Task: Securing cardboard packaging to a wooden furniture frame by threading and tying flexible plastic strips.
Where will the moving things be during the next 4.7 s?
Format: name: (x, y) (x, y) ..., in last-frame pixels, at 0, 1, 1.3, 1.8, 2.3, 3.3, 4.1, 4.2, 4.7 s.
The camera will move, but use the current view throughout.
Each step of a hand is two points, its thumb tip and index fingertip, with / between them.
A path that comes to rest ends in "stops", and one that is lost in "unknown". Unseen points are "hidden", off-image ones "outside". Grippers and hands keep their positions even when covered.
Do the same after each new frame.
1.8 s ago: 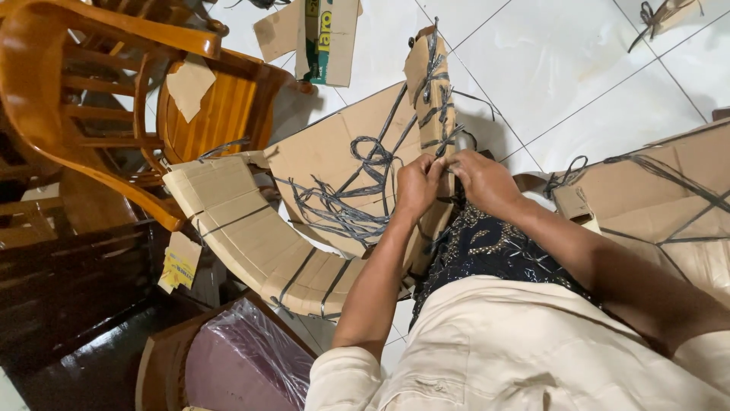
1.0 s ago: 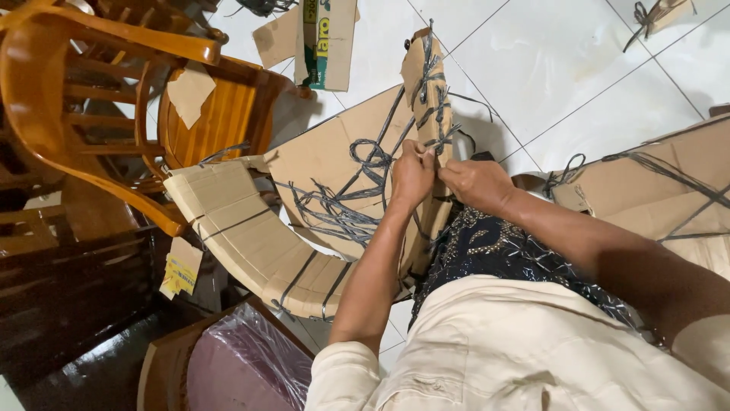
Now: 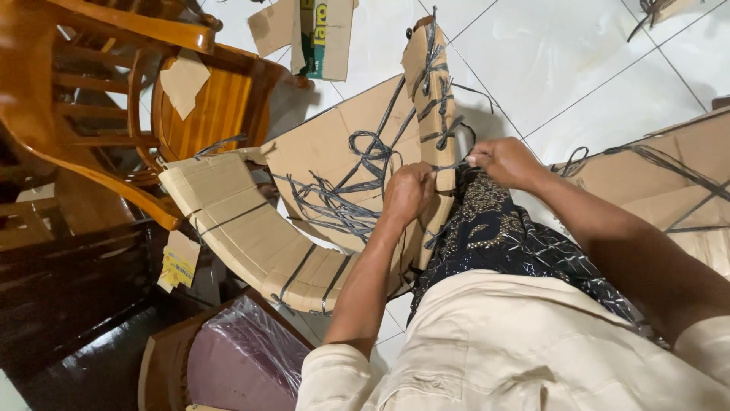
dark gray plastic strip: (452, 167) (447, 164) (439, 163) (437, 155) (438, 156) (437, 159) (444, 157) (443, 160) (446, 169)
left hand: (436, 178)/(431, 182) (455, 174)/(451, 173) (455, 173)/(449, 177) (442, 158)/(440, 161) (439, 156)/(431, 152) (443, 172)/(427, 144) (443, 174)/(439, 148) (443, 175)/(440, 156) (452, 176)/(445, 175)
right hand: (471, 166)/(471, 169) (476, 138)/(464, 147) (454, 165)/(447, 159) (453, 160)/(451, 156) (450, 164)/(450, 159) (444, 165)/(447, 164) (451, 171)/(457, 171) (451, 170)/(454, 173) (449, 169)/(450, 172)

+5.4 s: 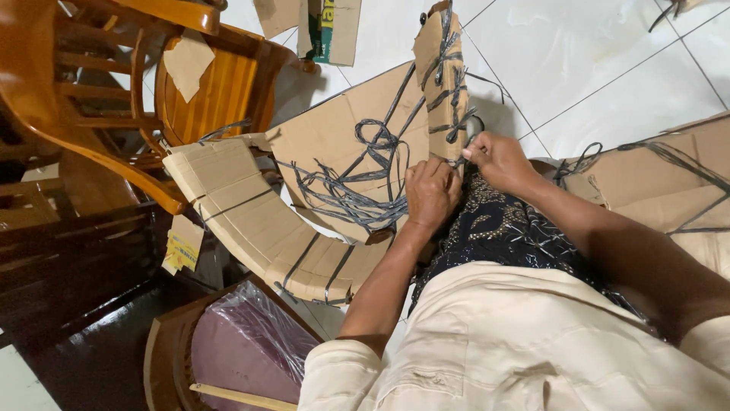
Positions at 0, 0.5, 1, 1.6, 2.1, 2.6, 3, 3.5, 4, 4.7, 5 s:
dark gray plastic strip: hidden hidden hidden (403, 175) (390, 179) (336, 168) (346, 203) (339, 206) (309, 170) (327, 213) (316, 232)
left hand: (454, 173)/(450, 180) (432, 192)/(432, 196) (422, 213)/(419, 210) (400, 208)/(400, 199) (370, 205)/(371, 203) (335, 210)/(335, 209) (343, 223)/(344, 221) (353, 225)/(334, 205) (307, 206)/(321, 210) (234, 220)/(242, 217) (208, 220)/(218, 218)
right hand: (462, 156)/(466, 157) (494, 134)/(490, 132) (404, 204)/(404, 199) (425, 194)/(420, 188) (420, 192)/(418, 187) (411, 193)/(408, 186) (352, 190)/(364, 182) (336, 198)/(341, 209) (327, 215)/(325, 209) (403, 209)/(403, 220) (425, 207)/(420, 210)

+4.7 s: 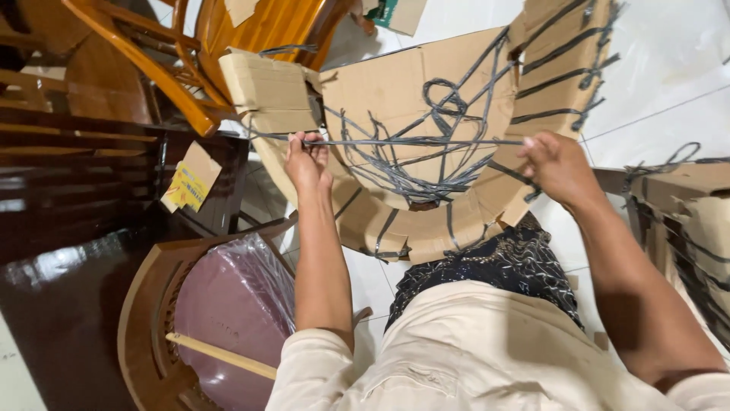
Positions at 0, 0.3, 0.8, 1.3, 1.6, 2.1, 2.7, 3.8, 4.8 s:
dark gray plastic strip: (416, 142) (403, 158) (479, 143) (480, 151) (528, 159) (514, 159) (551, 149) (585, 143) (590, 143)
left hand: (293, 137)/(303, 136) (273, 121)/(285, 123) (438, 141)/(441, 146) (476, 156)/(477, 156) (488, 162)/(485, 159) (478, 166)/(474, 169) (500, 147)/(485, 155) (583, 151)/(585, 145) (576, 140)/(574, 146)
right hand: (528, 142)/(519, 157) (550, 147)/(539, 152) (638, 171)/(623, 175) (610, 184)/(598, 182) (564, 177)/(561, 170) (534, 163)/(521, 167) (585, 157)/(581, 172) (592, 150)/(593, 154) (618, 151)/(610, 158)

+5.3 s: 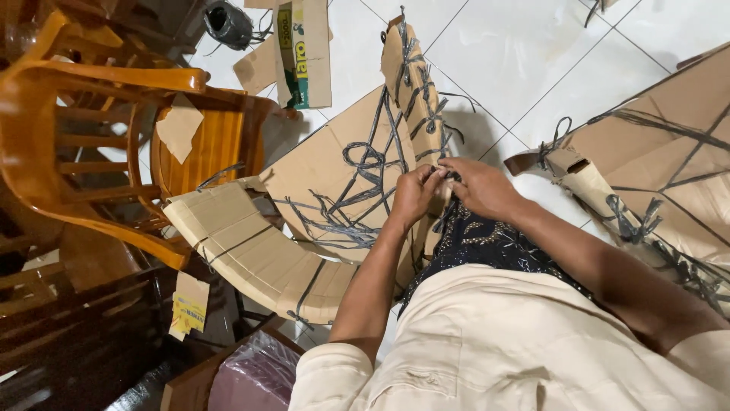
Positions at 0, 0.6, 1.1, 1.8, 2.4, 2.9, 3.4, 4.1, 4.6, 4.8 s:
left hand: (443, 173)/(443, 181) (439, 157)/(436, 171) (439, 162)/(435, 155) (424, 183)/(422, 178) (438, 188)/(432, 190) (445, 188)/(433, 183) (435, 190)/(438, 199) (423, 182)/(427, 194) (449, 188)/(446, 179) (445, 186)/(447, 182)
right hand: (452, 185)/(443, 161) (444, 179)/(445, 179) (445, 180)/(448, 178) (444, 179)/(440, 181) (443, 179)/(441, 179) (443, 180)/(441, 178) (443, 181)/(440, 179) (456, 179)/(460, 181) (461, 190)/(462, 194) (453, 173)/(451, 185)

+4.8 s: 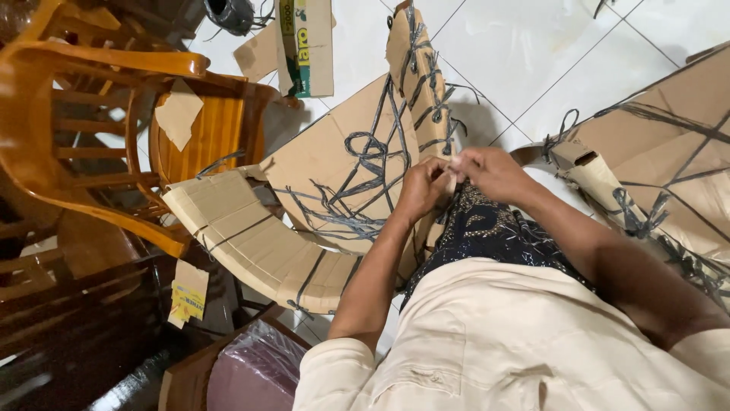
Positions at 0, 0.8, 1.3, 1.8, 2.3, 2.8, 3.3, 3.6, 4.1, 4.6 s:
left hand: (450, 177)/(452, 172) (449, 171)/(448, 172) (440, 161)/(435, 156) (438, 160)/(429, 152) (446, 173)/(431, 152) (445, 174)/(442, 162) (445, 174)/(440, 172) (443, 173)/(440, 178) (442, 176)/(439, 179) (430, 186)/(430, 187)
right hand: (459, 163)/(456, 175) (456, 162)/(454, 164) (450, 166)/(448, 163) (449, 164)/(446, 161) (447, 170)/(445, 166) (447, 165)/(448, 169) (446, 165)/(444, 165) (445, 166)/(445, 165) (449, 162)/(450, 162) (463, 157)/(462, 158)

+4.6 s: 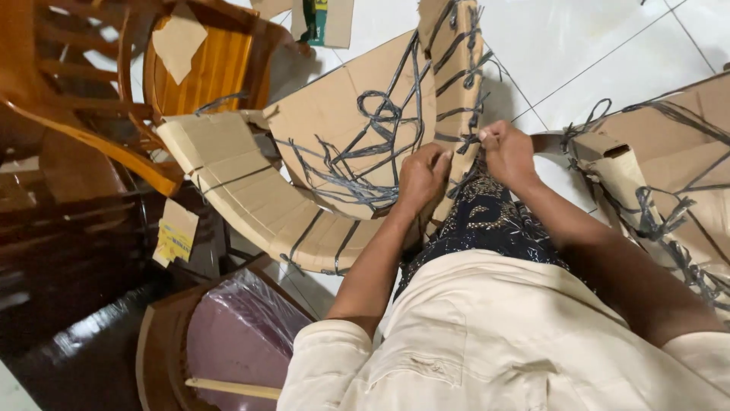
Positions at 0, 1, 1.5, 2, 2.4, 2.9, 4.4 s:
dark gray plastic strip: hidden (393, 161) (395, 135) (421, 132) (422, 150) (432, 136) (401, 175)
left hand: (446, 158)/(446, 159) (398, 195)/(397, 194) (401, 169)/(396, 168) (417, 183)/(418, 187) (427, 187)/(428, 190) (438, 152)/(431, 174) (342, 163)/(337, 167)
right hand: (485, 132)/(484, 134) (427, 152)/(428, 147) (424, 149)/(425, 148) (425, 148)/(426, 151) (437, 160)/(433, 159) (508, 167)/(505, 162) (528, 189)/(528, 201)

